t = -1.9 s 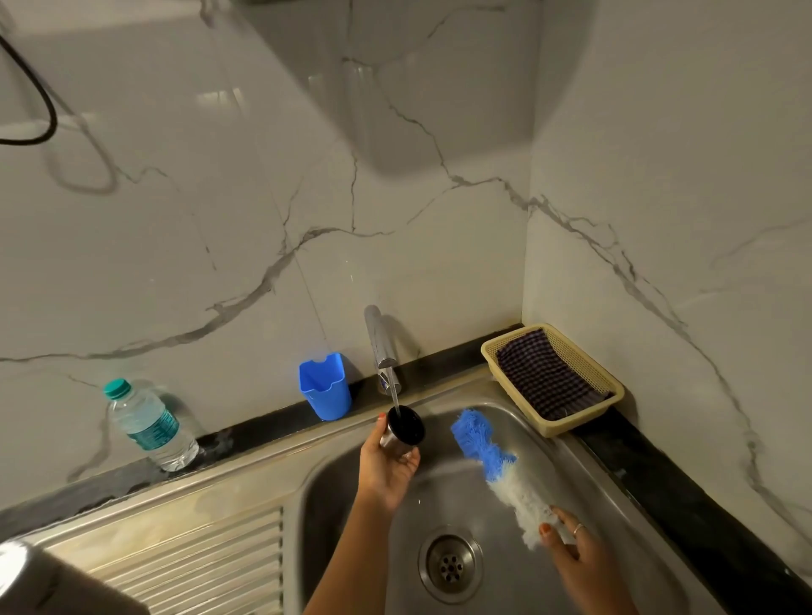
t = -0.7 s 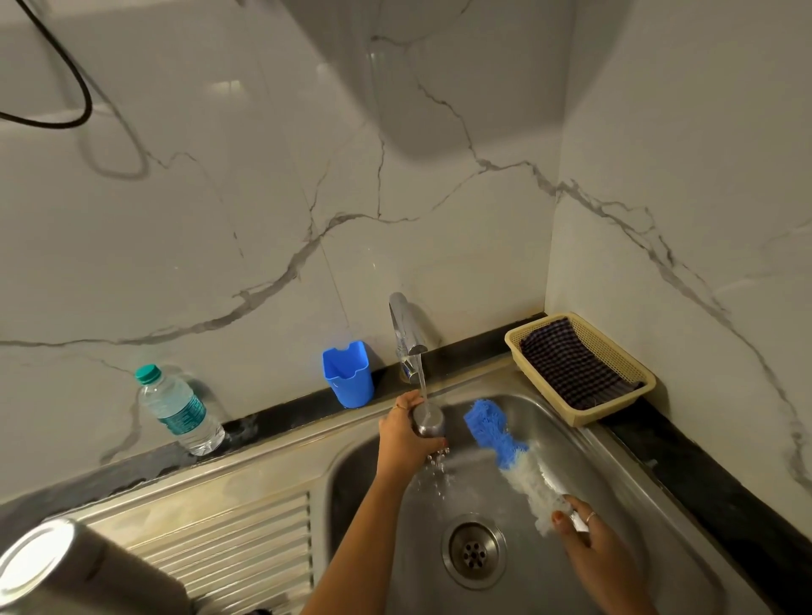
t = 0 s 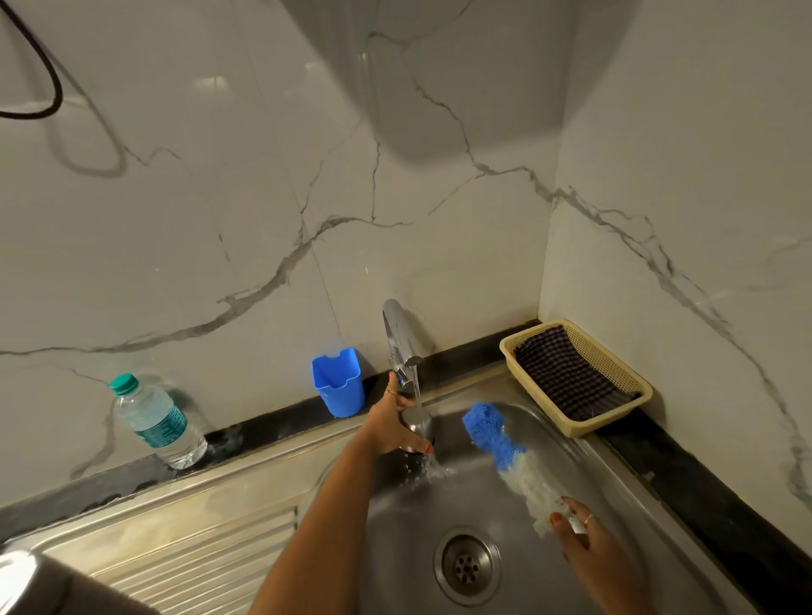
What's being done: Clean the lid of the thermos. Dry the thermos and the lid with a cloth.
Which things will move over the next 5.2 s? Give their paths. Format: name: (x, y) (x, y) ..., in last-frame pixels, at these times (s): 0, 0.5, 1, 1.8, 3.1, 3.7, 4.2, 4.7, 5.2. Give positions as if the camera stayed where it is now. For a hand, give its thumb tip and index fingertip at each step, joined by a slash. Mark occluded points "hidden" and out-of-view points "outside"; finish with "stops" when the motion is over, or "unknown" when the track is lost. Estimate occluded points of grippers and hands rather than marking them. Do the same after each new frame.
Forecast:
steel thermos lid: (415, 426) (416, 429) (415, 424) (399, 514) (258, 557) (261, 560) (249, 570) stops
blue and white bottle brush: (527, 478) (526, 475) (524, 477) (499, 519) (469, 541) (473, 510) (480, 491) (473, 484) (479, 511)
left hand: (432, 445)/(389, 374) (432, 444)/(392, 370) (430, 444)/(392, 369) (422, 540)/(353, 461) (272, 560)/(236, 529) (284, 544)/(237, 516) (342, 568)/(323, 539) (363, 581)/(349, 551) (366, 575)/(351, 554)
right hand: (555, 512)/(563, 496) (555, 507)/(559, 491) (550, 511)/(552, 494) (536, 550)/(533, 522) (515, 585)/(495, 544) (523, 539)/(501, 484) (541, 523)/(514, 487) (533, 524)/(514, 483) (529, 544)/(516, 511)

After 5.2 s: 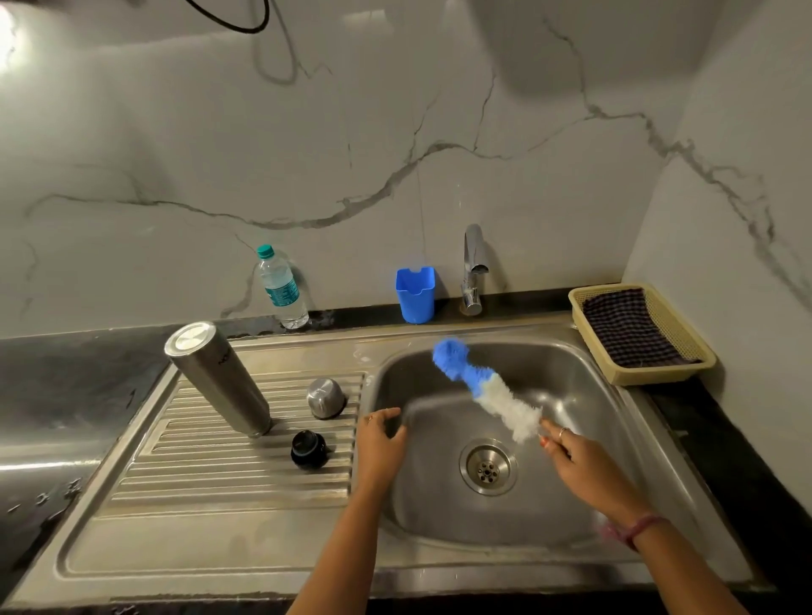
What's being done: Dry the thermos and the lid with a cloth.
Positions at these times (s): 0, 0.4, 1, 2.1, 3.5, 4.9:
blue and white bottle brush: (505, 404) (474, 420) (495, 362) (496, 391) (443, 218) (429, 243)
left hand: (405, 426)/(397, 411) (456, 414)/(460, 419) (431, 400)/(435, 399) (411, 409)/(411, 402) (394, 390)/(394, 384) (399, 394)/(397, 386)
right hand: (539, 435)/(538, 417) (511, 454)/(500, 440) (559, 423)/(540, 427) (554, 397)/(561, 414) (469, 166)/(461, 170) (455, 201)/(427, 184)

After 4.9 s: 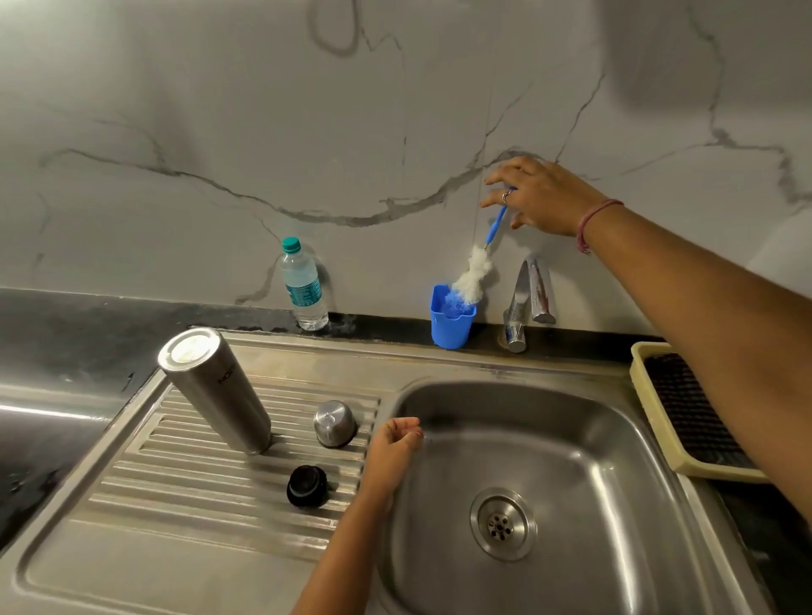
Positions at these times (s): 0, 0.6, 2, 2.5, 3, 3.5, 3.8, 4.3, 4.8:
steel thermos body: (219, 393) (219, 393) (226, 397) (311, 329) (480, 384) (550, 425) (551, 430) (539, 424) (541, 426)
dark checkered cloth: (691, 412) (691, 412) (691, 412) (691, 412) (691, 412) (691, 412) (691, 412) (700, 412) (708, 413)
left hand: (418, 435)/(417, 425) (404, 446)/(403, 432) (241, 362)/(191, 343) (331, 328)/(285, 269) (512, 379)/(466, 330) (573, 406)/(527, 371) (581, 414)/(532, 377) (566, 409)/(520, 373) (571, 413)/(520, 377)
right hand: (522, 223)/(491, 198) (478, 263)/(467, 236) (415, 461)/(408, 450) (462, 474)/(455, 462) (607, 492)/(602, 481) (732, 405)/(720, 391) (702, 367)/(691, 351) (686, 363)/(680, 354) (688, 356)/(692, 364)

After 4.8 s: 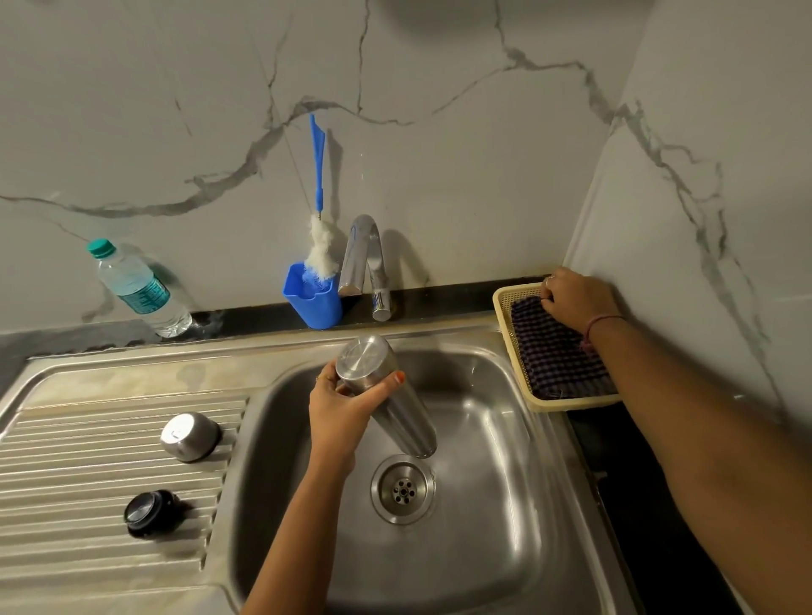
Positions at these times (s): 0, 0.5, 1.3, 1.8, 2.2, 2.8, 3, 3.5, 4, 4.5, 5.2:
steel thermos body: (390, 398) (389, 405) (383, 409) (384, 406) (386, 411) (367, 413) (353, 419) (286, 447) (210, 478) (213, 509) (258, 478)
dark checkered cloth: (554, 350) (564, 358) (560, 367) (559, 376) (570, 374) (565, 371) (569, 369) (500, 349) (301, 427) (140, 448) (179, 409)
left hand: (399, 383)/(360, 352) (398, 390)/(359, 356) (393, 392)/(352, 359) (394, 391)/(354, 358) (396, 396)/(355, 363) (376, 395)/(333, 364) (363, 403)/(321, 368) (299, 433)/(266, 390) (235, 468)/(201, 418) (240, 458)/(210, 435) (268, 448)/(257, 399)
right hand: (545, 295)/(550, 301) (569, 335)/(570, 338) (567, 358)/(581, 336) (584, 378)/(556, 376) (571, 338)/(555, 329) (563, 369)/(571, 357) (575, 360)/(582, 348) (517, 318)/(525, 315) (338, 400)/(341, 378) (192, 460)/(173, 412) (237, 398)/(219, 366)

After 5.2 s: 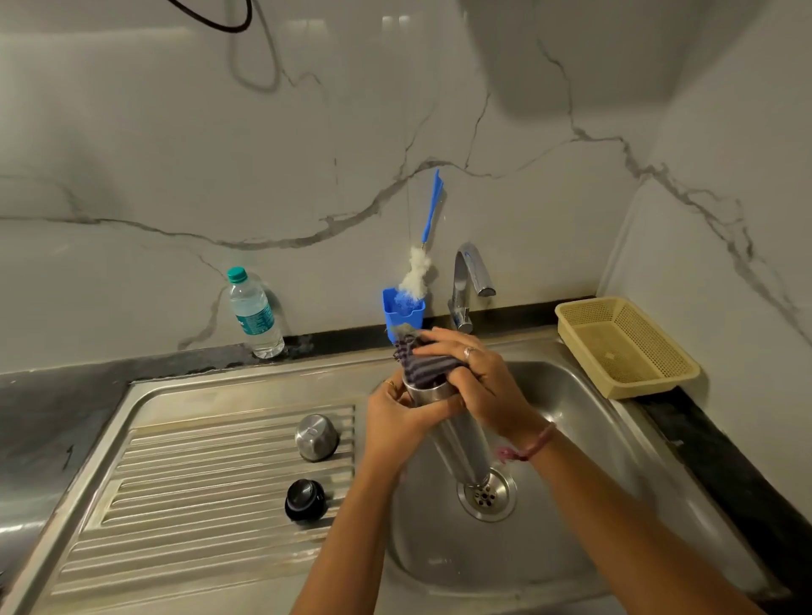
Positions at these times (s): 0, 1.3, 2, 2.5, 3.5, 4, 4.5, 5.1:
steel thermos body: (453, 430) (431, 369) (405, 377) (442, 389) (409, 378) (417, 378) (412, 381) (425, 395)
dark checkered cloth: (425, 361) (486, 382) (410, 345) (504, 414) (429, 358) (436, 365) (446, 394) (489, 419)
left hand: (462, 404)/(440, 371) (414, 360)/(399, 338) (439, 386)/(428, 372) (407, 367)/(397, 347) (396, 349)/(397, 344) (403, 357)/(405, 343) (386, 367)/(401, 338) (367, 336)/(369, 352)
right hand: (448, 360)/(418, 342) (502, 367)/(482, 351) (423, 336)/(406, 306) (472, 448)/(499, 375) (436, 349)/(419, 339) (454, 350)/(434, 353) (410, 428)/(434, 351) (463, 450)/(481, 378)

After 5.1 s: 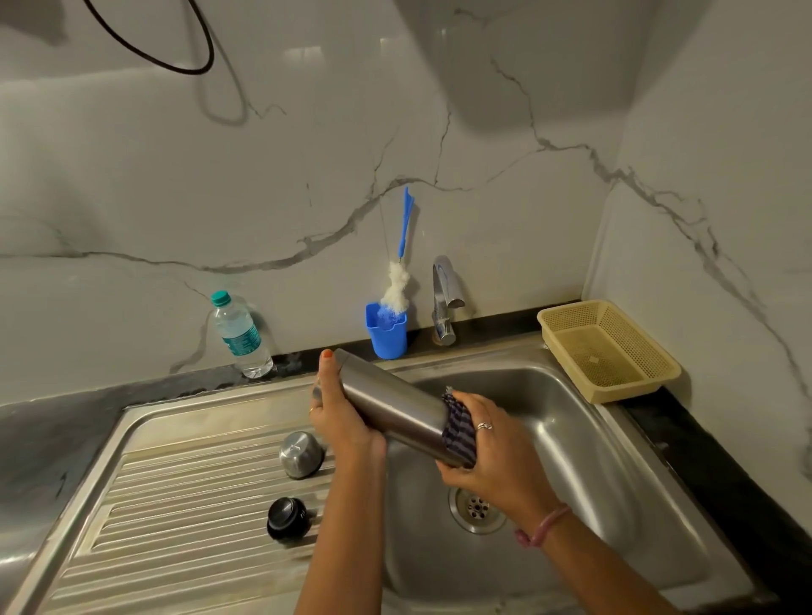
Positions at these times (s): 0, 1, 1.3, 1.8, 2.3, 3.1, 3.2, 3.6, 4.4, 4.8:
steel thermos body: (396, 408) (390, 401) (362, 378) (389, 397) (389, 394) (383, 399) (382, 404) (399, 405) (377, 385) (374, 381)
dark checkered cloth: (459, 430) (420, 401) (374, 351) (467, 443) (434, 407) (438, 427) (444, 434) (460, 438) (411, 402) (408, 363)
left hand: (335, 353)/(340, 369) (339, 363)/(347, 354) (363, 352)/(363, 339) (317, 335)/(340, 324) (361, 353)/(366, 357) (335, 379)/(360, 357) (337, 380)/(362, 357) (348, 365)/(376, 355) (332, 347)/(360, 348) (360, 358)/(383, 346)
right hand: (434, 462)/(451, 389) (426, 391)/(420, 377) (358, 355)/(370, 323) (426, 468)/(455, 402) (407, 417)/(427, 370) (399, 454)/(425, 390) (404, 471)/(432, 392) (424, 476)/(452, 401) (393, 415)/(412, 370) (392, 356)/(394, 342)

